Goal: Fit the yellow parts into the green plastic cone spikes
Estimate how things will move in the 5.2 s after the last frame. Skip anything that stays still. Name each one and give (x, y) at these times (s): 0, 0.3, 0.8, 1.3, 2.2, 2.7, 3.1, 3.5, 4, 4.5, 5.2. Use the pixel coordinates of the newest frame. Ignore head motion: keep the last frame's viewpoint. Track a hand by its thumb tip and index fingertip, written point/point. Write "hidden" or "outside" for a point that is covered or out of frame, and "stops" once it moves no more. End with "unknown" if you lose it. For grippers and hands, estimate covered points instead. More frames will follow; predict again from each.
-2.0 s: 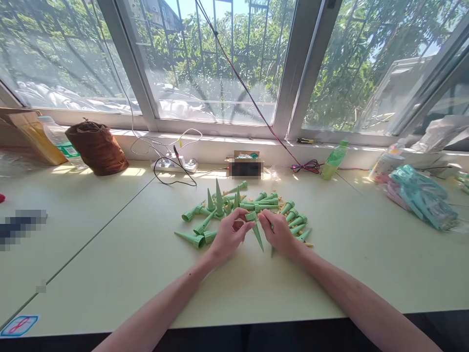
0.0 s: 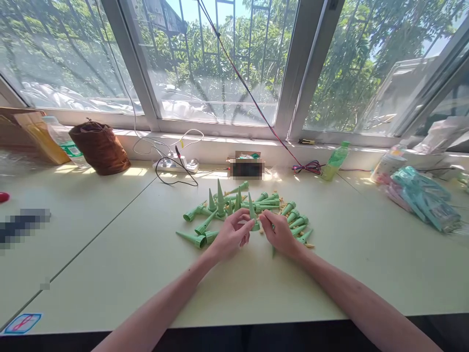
left hand: (256, 221)/(254, 220) (256, 224)/(256, 219) (252, 219)/(253, 216) (253, 215)/(252, 231) (255, 224)/(257, 218) (253, 216)/(251, 224) (252, 212)/(253, 227) (253, 215)/(252, 224) (255, 222)/(255, 219) (251, 214)/(249, 215) (254, 215)/(254, 232)

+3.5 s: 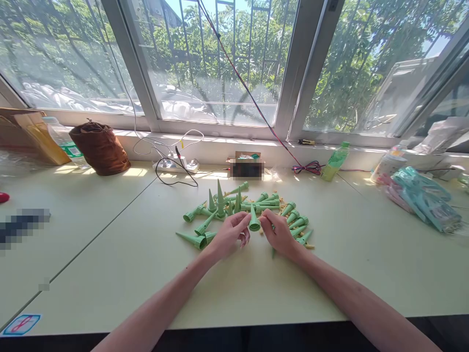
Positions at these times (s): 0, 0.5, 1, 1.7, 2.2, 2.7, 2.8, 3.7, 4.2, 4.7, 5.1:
left hand: (253, 215)/(252, 225) (256, 222)/(255, 219) (251, 214)/(249, 216) (254, 216)/(255, 233) (253, 214)/(249, 229) (255, 219)/(247, 226) (256, 220)/(248, 224) (258, 224)/(255, 219) (247, 209)/(252, 236) (251, 213)/(255, 231) (252, 214)/(251, 230)

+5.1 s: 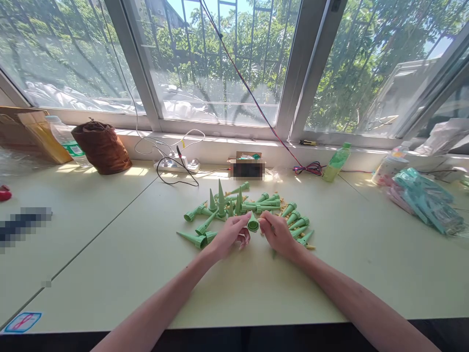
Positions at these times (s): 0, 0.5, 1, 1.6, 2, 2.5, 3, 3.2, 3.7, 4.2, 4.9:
left hand: (252, 214)/(252, 230) (258, 223)/(252, 225) (257, 225)/(256, 224) (254, 215)/(254, 235) (256, 220)/(251, 231) (259, 226)/(252, 228) (256, 226)/(257, 223) (256, 224)/(254, 219) (255, 216)/(256, 232) (256, 221)/(252, 228) (255, 226)/(257, 224)

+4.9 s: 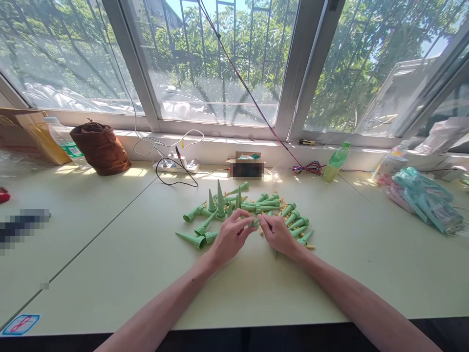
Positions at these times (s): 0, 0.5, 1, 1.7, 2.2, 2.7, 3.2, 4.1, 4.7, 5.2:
left hand: (254, 226)/(256, 224) (251, 214)/(251, 231) (254, 218)/(249, 233) (257, 226)/(252, 227) (253, 230)/(258, 227) (252, 220)/(250, 223) (257, 222)/(250, 233) (255, 224)/(256, 216) (255, 220)/(251, 232) (257, 226)/(252, 229)

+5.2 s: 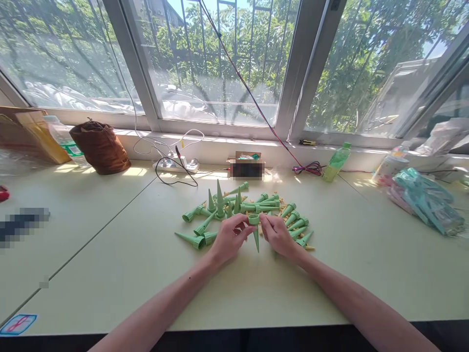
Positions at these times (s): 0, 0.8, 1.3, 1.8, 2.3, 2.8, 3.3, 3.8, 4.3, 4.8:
left hand: (257, 227)/(252, 230) (251, 231)/(258, 228) (252, 216)/(250, 227) (255, 221)/(249, 232) (255, 229)/(253, 236) (254, 221)/(253, 216) (259, 226)/(251, 232) (260, 229)/(256, 223) (253, 225)/(257, 218) (256, 221)/(255, 228)

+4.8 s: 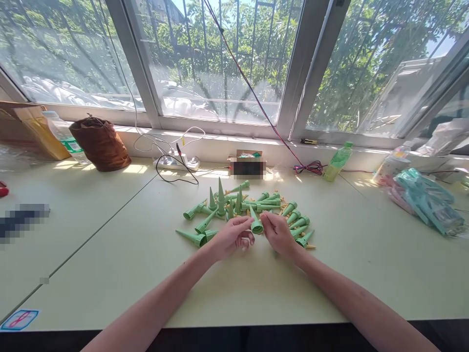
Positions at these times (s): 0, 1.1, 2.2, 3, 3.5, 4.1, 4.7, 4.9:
left hand: (257, 219)/(256, 227) (255, 224)/(258, 226) (255, 224)/(255, 231) (254, 220)/(248, 237) (254, 221)/(247, 238) (253, 217)/(255, 229) (255, 220)/(253, 232) (255, 219)/(253, 232)
right hand: (261, 216)/(267, 230) (259, 215)/(269, 228) (256, 227)/(266, 236) (252, 232)/(262, 240) stops

